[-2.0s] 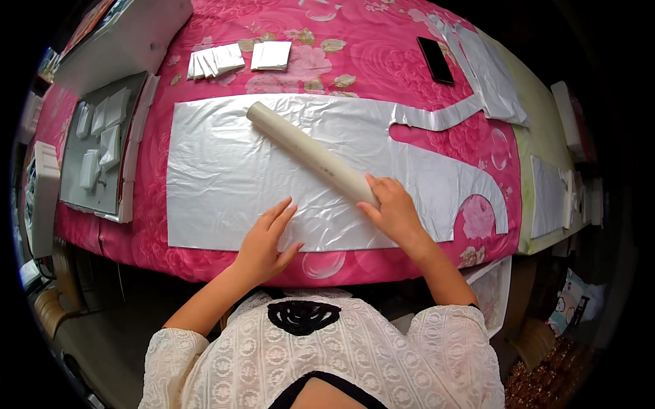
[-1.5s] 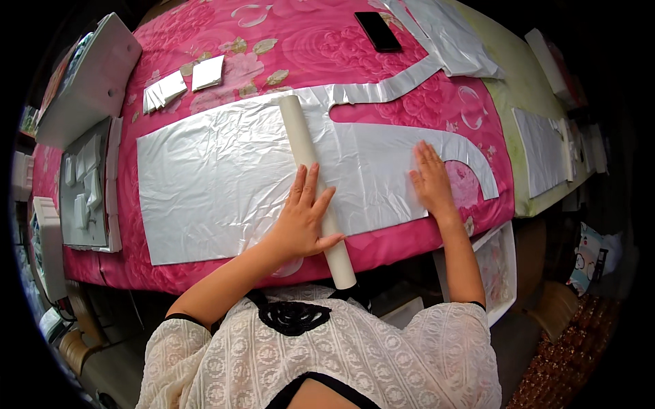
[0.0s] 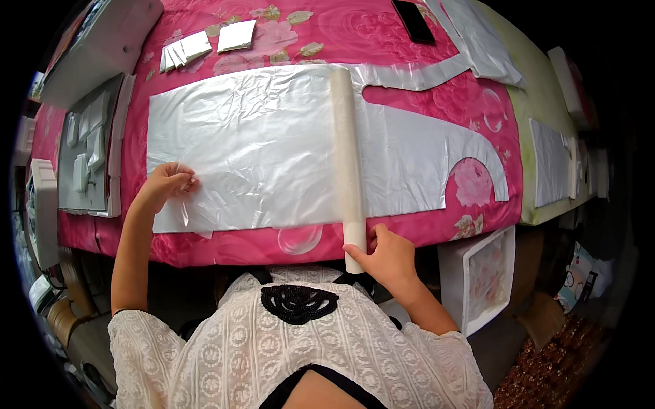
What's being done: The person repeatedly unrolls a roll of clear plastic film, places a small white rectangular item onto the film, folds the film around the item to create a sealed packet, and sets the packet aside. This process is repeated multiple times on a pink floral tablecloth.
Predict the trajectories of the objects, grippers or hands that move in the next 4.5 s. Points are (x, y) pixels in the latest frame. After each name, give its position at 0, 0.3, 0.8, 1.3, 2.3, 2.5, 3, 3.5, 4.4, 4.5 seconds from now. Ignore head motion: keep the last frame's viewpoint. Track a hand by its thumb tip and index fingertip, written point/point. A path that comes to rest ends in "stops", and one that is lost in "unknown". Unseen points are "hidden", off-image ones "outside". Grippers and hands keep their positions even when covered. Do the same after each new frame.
cream plastic pipe: (349, 169) (351, 169) (352, 170) (353, 167) (353, 167) (353, 167) (353, 167) (353, 167) (273, 166) (260, 169)
translucent plastic apron: (292, 153) (273, 153) (276, 151) (277, 146) (277, 147) (259, 145) (266, 154) (261, 150) (277, 151) (266, 151)
left hand: (188, 178)/(192, 177) (173, 154)/(176, 132) (335, 180)/(336, 142) (337, 181)/(334, 145) (329, 168)/(326, 124) (311, 139)/(294, 106) (167, 179)/(164, 171) (164, 164)/(153, 145) (185, 158)/(208, 147) (171, 174)/(193, 161)
right hand: (348, 248)/(374, 237) (346, 248)/(365, 249) (351, 238)/(370, 241) (363, 72)/(352, 75) (511, 44)/(494, 24) (293, 186)/(284, 99) (355, 143)/(378, 97) (482, 87)/(487, 76) (256, 229)/(234, 207) (248, 234)/(226, 213)

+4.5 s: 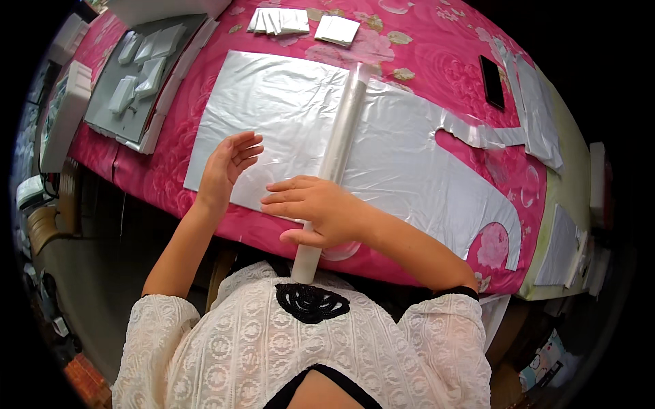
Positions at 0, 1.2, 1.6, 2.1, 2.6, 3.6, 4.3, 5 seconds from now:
cream plastic pipe: (332, 171) (236, 157) (287, 153) (311, 160) (288, 201) (255, 257) (343, 180) (423, 156)
translucent plastic apron: (336, 153) (249, 126) (305, 121) (330, 129) (312, 170) (387, 151) (358, 145) (342, 157)
left hand: (230, 139)/(255, 134) (211, 247)/(236, 219) (247, 236)/(286, 232) (286, 197)/(298, 200) (261, 249)/(264, 251) (214, 276)/(224, 276) (311, 249)/(333, 205) (321, 265)/(338, 216)
right hand: (294, 228)/(277, 199) (224, 111)/(246, 90) (289, 90)/(296, 76) (304, 127)/(318, 122) (372, 107)/(369, 110) (445, 108)/(443, 111) (392, 100)/(392, 100) (417, 167)/(425, 144)

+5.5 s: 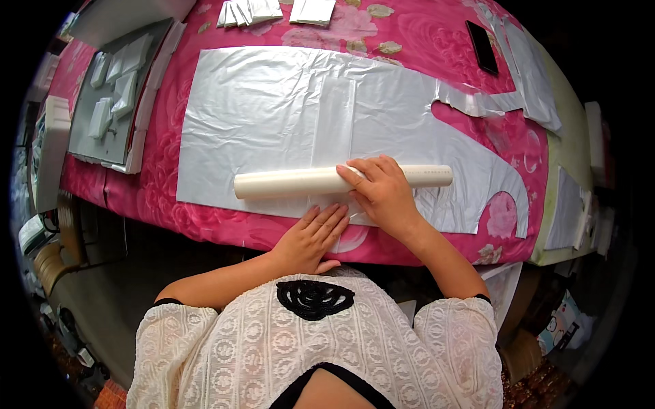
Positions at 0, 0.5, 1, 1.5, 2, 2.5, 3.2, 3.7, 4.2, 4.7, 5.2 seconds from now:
cream plastic pipe: (346, 179) (348, 77) (347, 87) stops
translucent plastic apron: (334, 148) (329, 153) (330, 178) (331, 190) (339, 147) (337, 149) (338, 187) (341, 161) (342, 160) (344, 161) (262, 233)
left hand: (338, 263)/(344, 216) (321, 257)/(336, 231) (319, 257)/(320, 227) (309, 201)/(326, 179) (333, 199)/(334, 155) (328, 195)/(330, 161) (319, 230)/(331, 204) (324, 168)/(311, 136) (355, 190)/(346, 140) (351, 200)/(334, 139) (258, 249)/(269, 249)
right hand: (357, 190)/(343, 165) (358, 93)/(348, 70) (343, 200)/(328, 184) (347, 194)/(339, 182) (347, 157)/(350, 168) (346, 171)/(341, 143) (351, 205)/(343, 194) (354, 169)/(357, 178) (351, 166)/(360, 179) (350, 178)/(363, 161) (250, 240)/(244, 204)

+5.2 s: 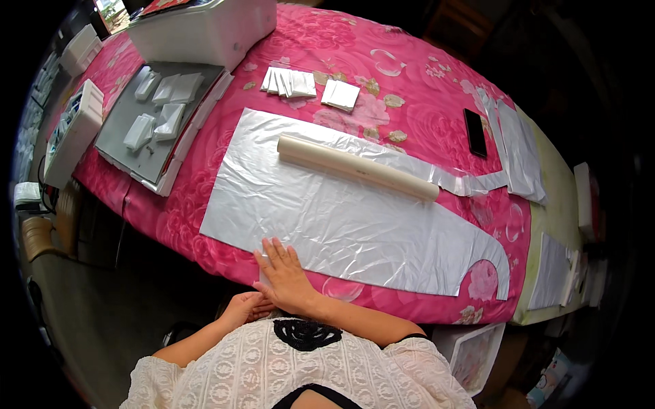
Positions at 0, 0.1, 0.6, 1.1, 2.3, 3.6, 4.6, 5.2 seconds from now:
cream plastic pipe: (358, 168) (358, 168) (358, 168) (356, 169) (398, 244) (400, 247) stops
translucent plastic apron: (268, 278) (261, 283) (347, 97) stops
translucent plastic apron: (343, 215) (343, 215) (343, 215) (343, 215) (355, 221) (335, 208) (344, 208) (365, 207)
left hand: (261, 293)/(270, 295) (262, 296)/(268, 297) (265, 273)/(266, 255) (273, 271)/(278, 253) (392, 283)/(406, 252) (237, 181)/(241, 169) (379, 264)/(387, 229) (377, 267)/(385, 232)
right hand: (258, 282)/(258, 250) (253, 294)/(246, 269) (349, 99)/(349, 100) (375, 162)/(381, 152) (501, 270)/(503, 268) (376, 311)/(389, 313) (408, 198)/(404, 214) (415, 139)/(416, 117)

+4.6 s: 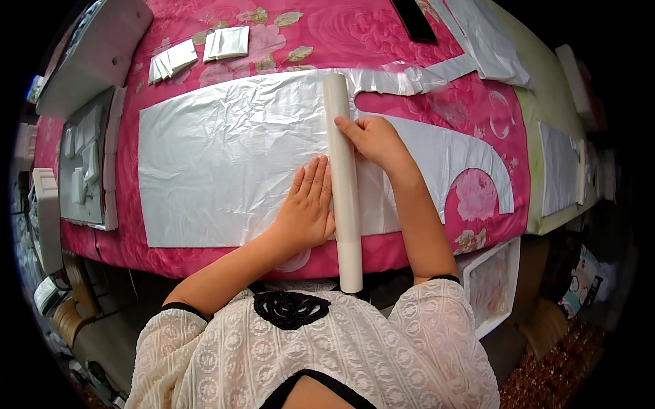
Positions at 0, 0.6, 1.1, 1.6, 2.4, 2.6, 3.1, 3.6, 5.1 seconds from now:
cream plastic pipe: (344, 182) (346, 183) (346, 183) (346, 185) (235, 188) (214, 197) (168, 208) (176, 192) (241, 226)
translucent plastic apron: (266, 162) (259, 160) (256, 162) (256, 168) (215, 180) (200, 173) (170, 185) (168, 168) (250, 187)
left hand: (332, 210)/(326, 166) (333, 213)/(328, 170) (336, 205)/(331, 168) (340, 222)/(324, 164) (187, 260)/(166, 234) (184, 270)/(164, 243) (197, 277)/(171, 254) (191, 280)/(204, 252) (220, 273)/(232, 282)
right hand: (337, 120)/(346, 140) (279, 49)/(284, 23) (201, 220)/(185, 178) (355, 219)/(345, 183) (251, 197)/(228, 165) (214, 209)/(187, 174) (135, 169)/(125, 145) (132, 145)/(151, 128) (278, 98)/(282, 96)

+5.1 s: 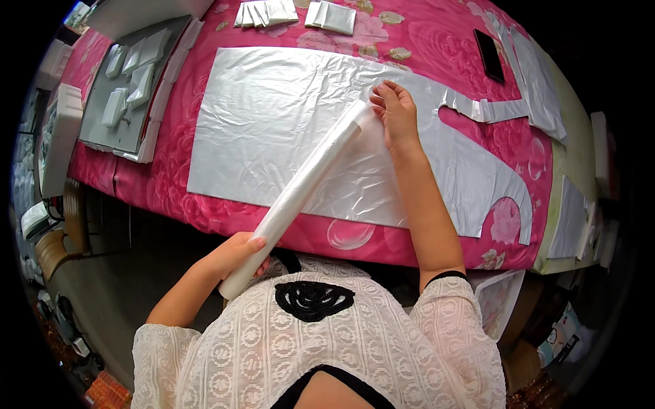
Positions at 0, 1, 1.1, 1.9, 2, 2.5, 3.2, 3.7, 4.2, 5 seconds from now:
cream plastic pipe: (297, 194) (267, 254) (273, 250) (346, 177) (346, 177) (432, 138) (352, 109) (352, 100) stops
translucent plastic apron: (322, 158) (402, 139) (394, 140) (358, 125) (355, 129) (341, 148) (338, 166) (331, 178) (332, 192) (342, 146)
left hand: (266, 237)/(271, 250) (221, 285)/(232, 278) (227, 280)/(237, 269) (326, 255)/(342, 204) (328, 256)/(343, 206) (334, 259)/(349, 210) (333, 253)/(350, 222) (309, 252)/(319, 241) (313, 220)/(331, 191) (337, 216)/(336, 167)
right hand: (376, 85)/(375, 85) (457, 96)/(455, 98) (452, 93)/(449, 96) (389, 75)/(392, 76) (395, 74)/(401, 69) (422, 145)/(430, 122) (352, 117)/(339, 96) (354, 200)/(332, 180) (345, 198)/(335, 184) (349, 165)/(353, 177)

